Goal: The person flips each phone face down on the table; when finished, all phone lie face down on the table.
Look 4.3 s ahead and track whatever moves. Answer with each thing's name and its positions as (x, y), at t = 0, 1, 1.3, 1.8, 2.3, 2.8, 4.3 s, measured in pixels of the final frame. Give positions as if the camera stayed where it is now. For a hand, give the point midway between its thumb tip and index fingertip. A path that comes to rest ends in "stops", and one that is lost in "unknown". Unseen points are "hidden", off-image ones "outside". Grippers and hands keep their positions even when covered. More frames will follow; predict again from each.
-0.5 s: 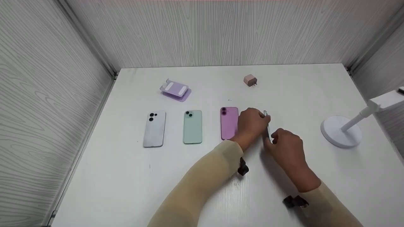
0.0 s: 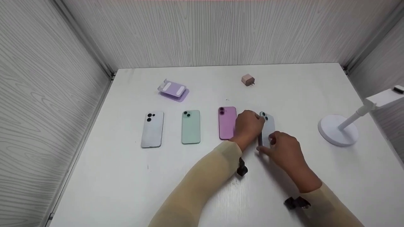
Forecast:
right hand: (262, 141) (272, 139) (274, 137) (274, 134) (274, 135) (275, 133) (279, 127)

